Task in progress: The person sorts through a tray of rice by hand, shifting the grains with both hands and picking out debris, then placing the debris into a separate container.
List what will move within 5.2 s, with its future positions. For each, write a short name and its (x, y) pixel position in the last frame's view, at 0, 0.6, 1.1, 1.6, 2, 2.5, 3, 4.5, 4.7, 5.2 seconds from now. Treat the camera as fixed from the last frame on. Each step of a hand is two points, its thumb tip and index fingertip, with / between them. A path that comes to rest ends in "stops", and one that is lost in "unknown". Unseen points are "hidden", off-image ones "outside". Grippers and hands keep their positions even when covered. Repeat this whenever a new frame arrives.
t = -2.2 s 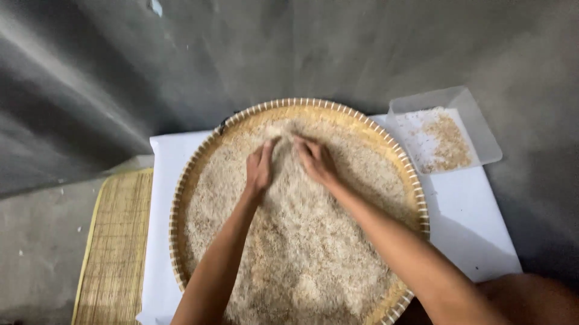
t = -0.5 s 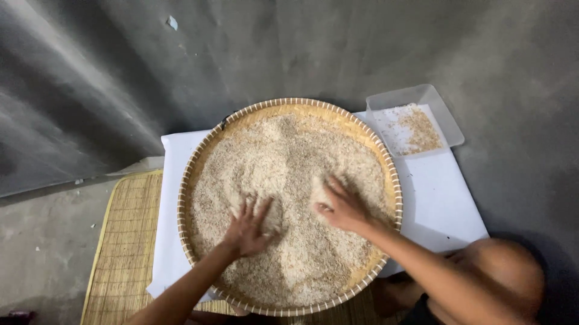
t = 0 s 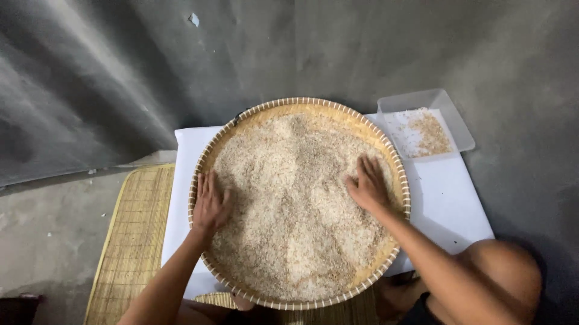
left hand: (230, 191)/(213, 173) (253, 166)/(239, 158) (283, 135)/(282, 134) (289, 204)/(292, 195) (295, 271)/(304, 217) (267, 207)/(274, 171) (273, 218)/(273, 184) (284, 205)/(289, 208) (282, 201)/(284, 205) (298, 209)/(296, 207)
right hand: (347, 177)/(359, 159) (318, 165)/(324, 149) (293, 146)/(292, 137) (312, 208)/(313, 204) (322, 266)/(312, 207) (315, 196)/(315, 164) (317, 212)/(322, 183) (310, 220)/(305, 215) (308, 216)/(303, 217) (325, 189)/(323, 188)

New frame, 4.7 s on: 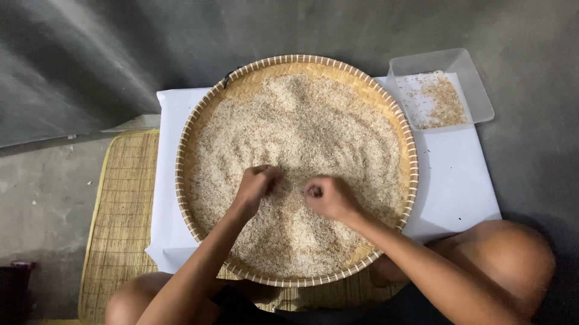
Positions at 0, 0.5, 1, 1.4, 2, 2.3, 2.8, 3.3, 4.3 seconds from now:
left hand: (279, 176)/(281, 179) (298, 185)/(295, 181) (271, 161)/(274, 163) (270, 148)/(275, 159) (262, 194)/(250, 194) (260, 210)/(251, 198) (263, 161)/(269, 167) (279, 166)/(280, 162) (272, 174)/(273, 172)
right hand: (309, 193)/(303, 194) (329, 164)/(326, 163) (324, 160)/(326, 162) (319, 188)/(316, 186) (322, 171)/(315, 167) (322, 173)/(314, 168) (307, 177)/(302, 173) (316, 159)/(313, 155) (309, 165)/(302, 158)

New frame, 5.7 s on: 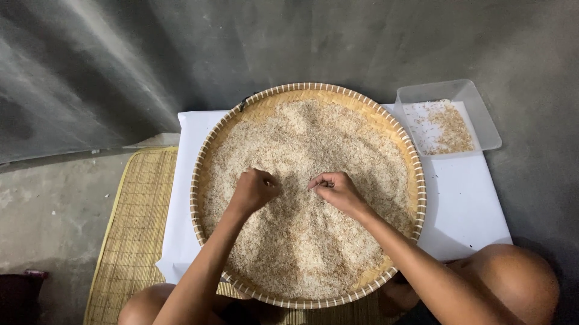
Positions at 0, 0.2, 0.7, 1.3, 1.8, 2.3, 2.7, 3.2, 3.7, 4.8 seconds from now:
left hand: (279, 190)/(278, 187) (281, 195)/(279, 193) (287, 191)/(285, 188) (292, 187)/(291, 185) (277, 180)/(281, 182) (281, 188)/(283, 191) (284, 192)/(282, 191) (274, 184)/(278, 185) (278, 198)/(277, 199) (286, 196)/(290, 198)

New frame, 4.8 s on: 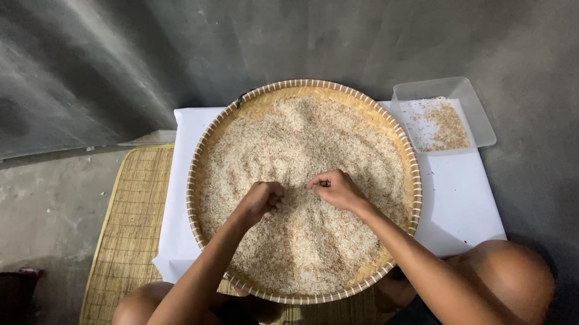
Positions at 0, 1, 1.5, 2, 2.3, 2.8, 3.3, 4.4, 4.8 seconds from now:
left hand: (283, 193)/(287, 196) (289, 190)/(289, 199) (292, 217)/(290, 220) (288, 224)/(288, 222) (290, 232)/(290, 234) (296, 211)/(300, 209) (310, 217)/(307, 217) (326, 246)/(329, 242) (332, 245)/(333, 243)
right hand: (314, 192)/(307, 191) (307, 206)/(303, 205) (312, 216)/(310, 217) (314, 207)/(311, 209) (325, 211)/(318, 211) (324, 210)/(317, 210) (335, 221)/(330, 215) (351, 218)/(343, 217) (359, 244)/(347, 242)

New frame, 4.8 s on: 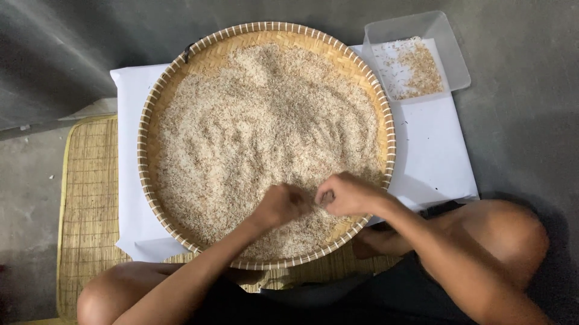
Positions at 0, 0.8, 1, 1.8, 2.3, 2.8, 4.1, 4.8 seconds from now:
rice grains: (267, 150) (267, 150) (267, 150) (286, 140) (280, 155) (271, 156) (265, 158) (266, 163)
left hand: (306, 210)/(308, 207) (287, 135)/(290, 152) (363, 49)/(366, 66) (229, 106)/(216, 99) (244, 85)/(253, 96) (202, 141)/(202, 147) (235, 164)/(251, 130) (267, 202)/(247, 160)
right hand: (333, 207)/(321, 206) (321, 154)/(324, 168) (418, 50)/(407, 70) (294, 104)/(303, 85) (264, 88)/(260, 88) (329, 136)/(326, 126) (297, 167)/(286, 114) (295, 198)/(290, 153)

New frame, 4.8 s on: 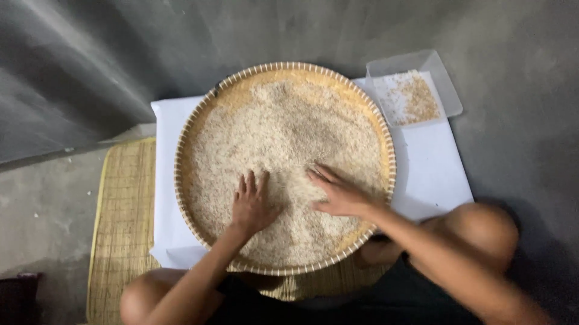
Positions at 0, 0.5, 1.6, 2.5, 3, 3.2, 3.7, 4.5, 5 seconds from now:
rice grains: (286, 172) (286, 173) (284, 168) (287, 170) (287, 173) (289, 181) (289, 184) (287, 174) (292, 181)
left hand: (286, 208)/(267, 171) (284, 211)/(284, 166) (237, 130)/(243, 138) (250, 149)/(265, 142) (221, 116)/(207, 109) (256, 120)/(256, 113) (269, 158)/(272, 169) (249, 157)/(240, 137) (277, 131)/(275, 109)
right hand: (311, 204)/(306, 164) (318, 191)/(295, 160) (305, 117)/(299, 120) (310, 132)/(301, 136) (320, 116)/(319, 106) (301, 116)/(300, 107) (300, 162)/(301, 170) (308, 142)/(310, 119) (283, 136)/(276, 112)

